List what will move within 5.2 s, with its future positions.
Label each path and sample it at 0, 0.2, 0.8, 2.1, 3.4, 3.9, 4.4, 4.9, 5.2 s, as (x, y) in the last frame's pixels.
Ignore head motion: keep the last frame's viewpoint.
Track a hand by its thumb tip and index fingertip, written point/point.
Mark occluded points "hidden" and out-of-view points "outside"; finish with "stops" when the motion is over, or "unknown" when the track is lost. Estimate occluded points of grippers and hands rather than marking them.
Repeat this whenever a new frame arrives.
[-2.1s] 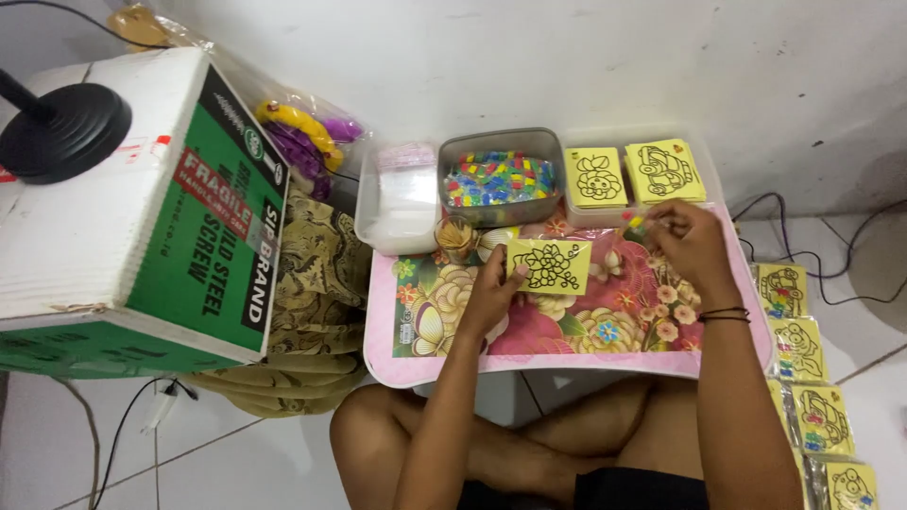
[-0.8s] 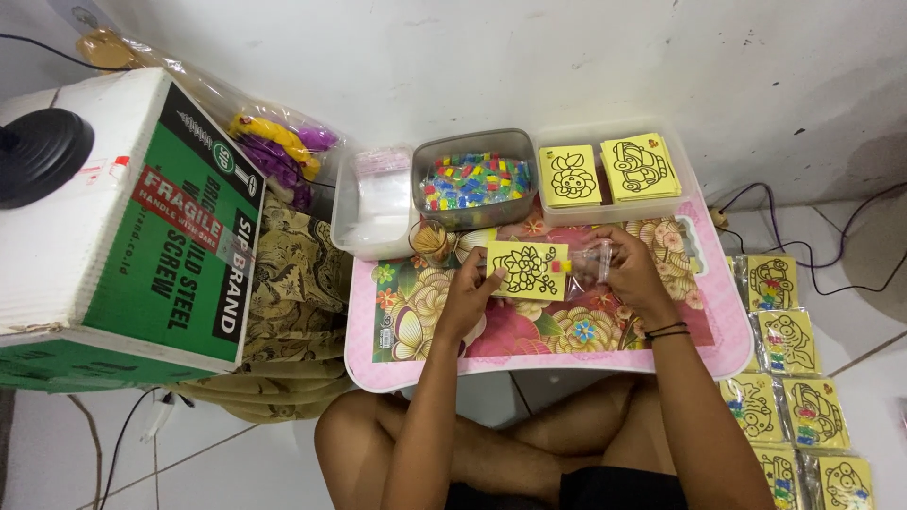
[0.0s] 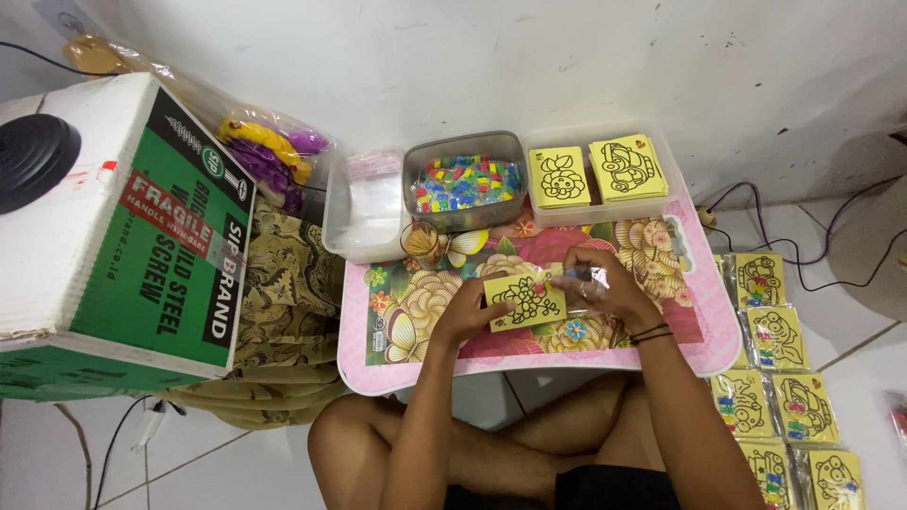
yellow picture card in clear plastic sleeve: (524, 300) (524, 303) (517, 298) (527, 305) (541, 300) stops
strip of colored sand packets: (543, 285) (539, 287) (531, 291) (527, 289) (529, 283) stops
left hand: (515, 304)/(517, 299) (523, 299)/(522, 291) (518, 291)/(517, 288) (519, 291)/(519, 290) (513, 294)/(517, 296) (511, 289)/(516, 292) stops
right hand: (550, 285)/(565, 282) (547, 290)/(565, 291) (544, 309)/(545, 297) (544, 294)/(539, 282) (547, 286)/(549, 280) (550, 285)/(550, 277) (545, 277)/(552, 272) (548, 285)/(552, 279) (551, 275)/(554, 278)

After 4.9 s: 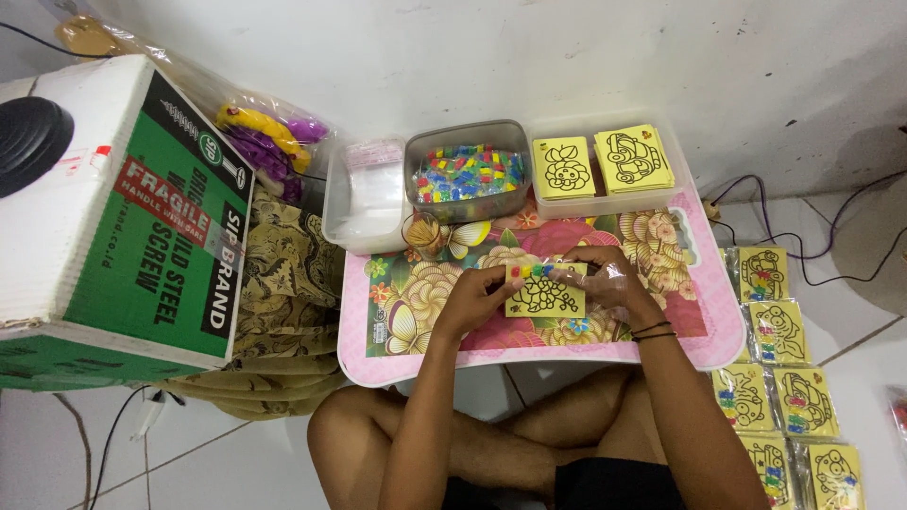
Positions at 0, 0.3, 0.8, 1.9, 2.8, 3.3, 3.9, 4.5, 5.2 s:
left hand: (516, 284)/(519, 288) (520, 279)/(515, 295) (515, 277)/(509, 296) (506, 272)/(516, 274) stops
right hand: (552, 279)/(556, 273) (555, 268)/(558, 271) (557, 262)/(561, 263) (560, 262)/(560, 272) (564, 256)/(565, 271) (569, 253)/(577, 279) (588, 245)/(572, 265) (604, 243)/(590, 257) (627, 227)/(582, 254)

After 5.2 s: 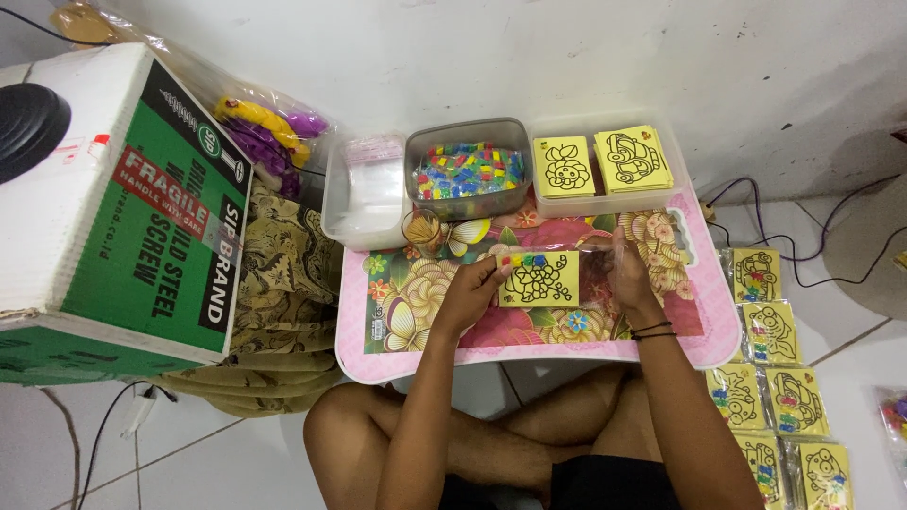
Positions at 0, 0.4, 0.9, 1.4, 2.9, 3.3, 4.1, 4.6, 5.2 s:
right hand: (627, 226)/(582, 253) (621, 223)/(579, 263) (625, 223)/(608, 269) (626, 226)/(612, 269) (567, 259)/(561, 252) (569, 276)/(562, 261) (555, 270)/(559, 265) (554, 270)/(564, 273) (567, 257)/(569, 268)

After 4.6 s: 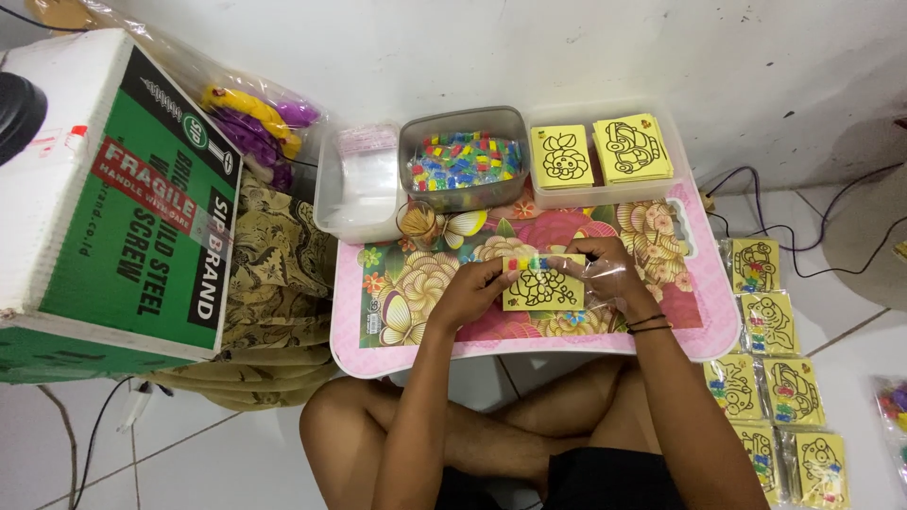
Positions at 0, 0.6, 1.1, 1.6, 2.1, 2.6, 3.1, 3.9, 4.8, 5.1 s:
yellow picture card in clear plastic sleeve: (544, 283) (532, 268) (525, 259) (527, 256) (530, 254) (524, 252) stops
strip of colored sand packets: (530, 264) (517, 251) (508, 243) (512, 241) (515, 240) (508, 239) stops
strip of colored sand packets: hidden hidden hidden hidden hidden hidden (487, 135) (621, 240) (586, 244) (630, 195)
left hand: (513, 274)/(512, 283) (502, 258)/(509, 270) (496, 252)/(506, 261) (497, 256)/(502, 266) (498, 254)/(504, 263) (495, 250)/(506, 259) (492, 249)/(505, 256) (490, 249)/(496, 264) (493, 251)/(507, 250) (492, 252)/(506, 251)
right hand: (552, 263)/(563, 267) (565, 250)/(567, 261) (587, 159)/(586, 171) (492, 150)/(495, 148) (488, 149)/(483, 152) (503, 152)/(488, 152) (488, 138)/(494, 136) (626, 247)/(632, 224) (581, 245)/(595, 228) (628, 193)/(635, 186)

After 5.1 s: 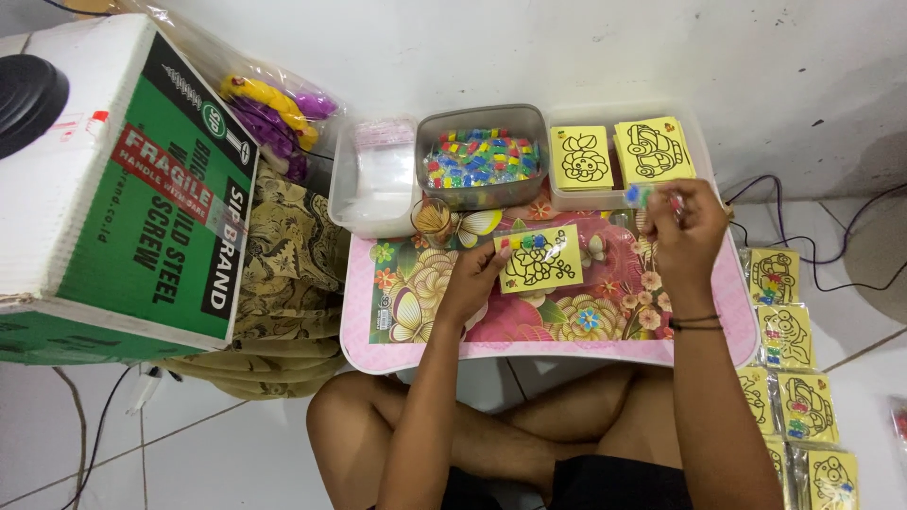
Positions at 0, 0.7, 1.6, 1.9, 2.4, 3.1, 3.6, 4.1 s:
strip of colored sand packets: (652, 198) (435, 173) hidden hidden hidden hidden hidden hidden
thin wooden stick: hidden hidden (444, 203) (632, 193) (631, 253) (582, 263) (574, 271) (569, 269)
left hand: (507, 251)/(521, 251) (508, 256)/(518, 250) (509, 246)/(509, 267) (509, 247)/(510, 264) (507, 252)/(518, 249) (518, 249)/(526, 259) (510, 254)/(519, 261) (527, 269)/(528, 263)
right hand: (650, 197)/(658, 189) (463, 225)/(441, 223) (453, 212)/(457, 209) (630, 192)/(631, 188) (656, 251)/(657, 249) (575, 271)/(576, 261) (558, 280)/(559, 268) (553, 278)/(556, 267)

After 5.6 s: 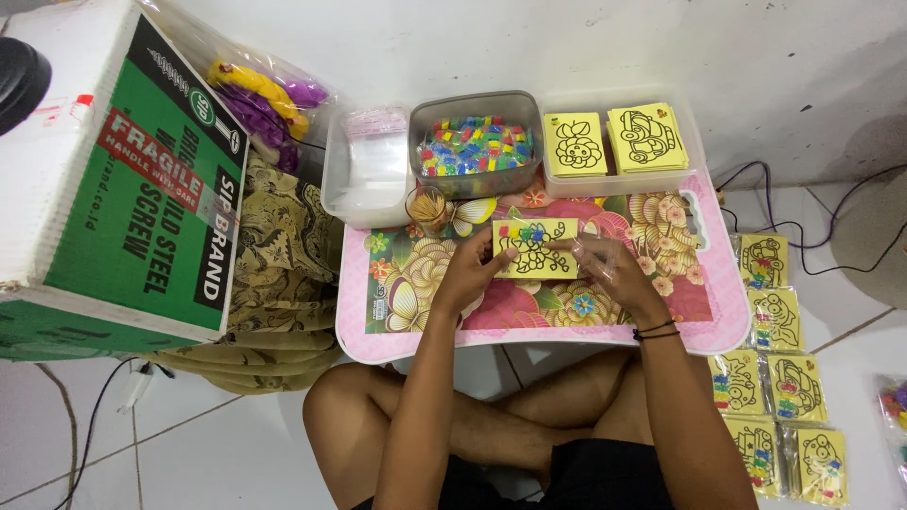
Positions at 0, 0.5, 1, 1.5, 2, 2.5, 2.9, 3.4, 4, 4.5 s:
yellow picture card in clear plastic sleeve: (536, 249) (537, 253) (527, 234) (540, 237) (538, 254) (538, 257) (538, 257) (541, 256) (538, 259) (546, 269)
strip of colored sand packets: (524, 234) (524, 236) (513, 225) (529, 240) (538, 261) (539, 265) (540, 265) (537, 268) (529, 268) (534, 275)
left hand: (517, 246)/(520, 236) (521, 253)/(525, 240) (507, 241)/(505, 228) (530, 264)/(527, 241) (524, 251)/(520, 251) (523, 244)/(523, 256) (522, 245)/(524, 253) (524, 256)/(530, 250) (520, 253)/(528, 238) (524, 265)/(530, 243)
right hand: (573, 245)/(542, 245) (573, 242)/(541, 232) (623, 217)/(593, 230) (564, 249)/(566, 245) (566, 251)/(562, 248) (559, 254)/(565, 252) (559, 260)/(567, 237) (554, 260)/(567, 243) (580, 245)/(595, 209) (580, 247)/(578, 219)

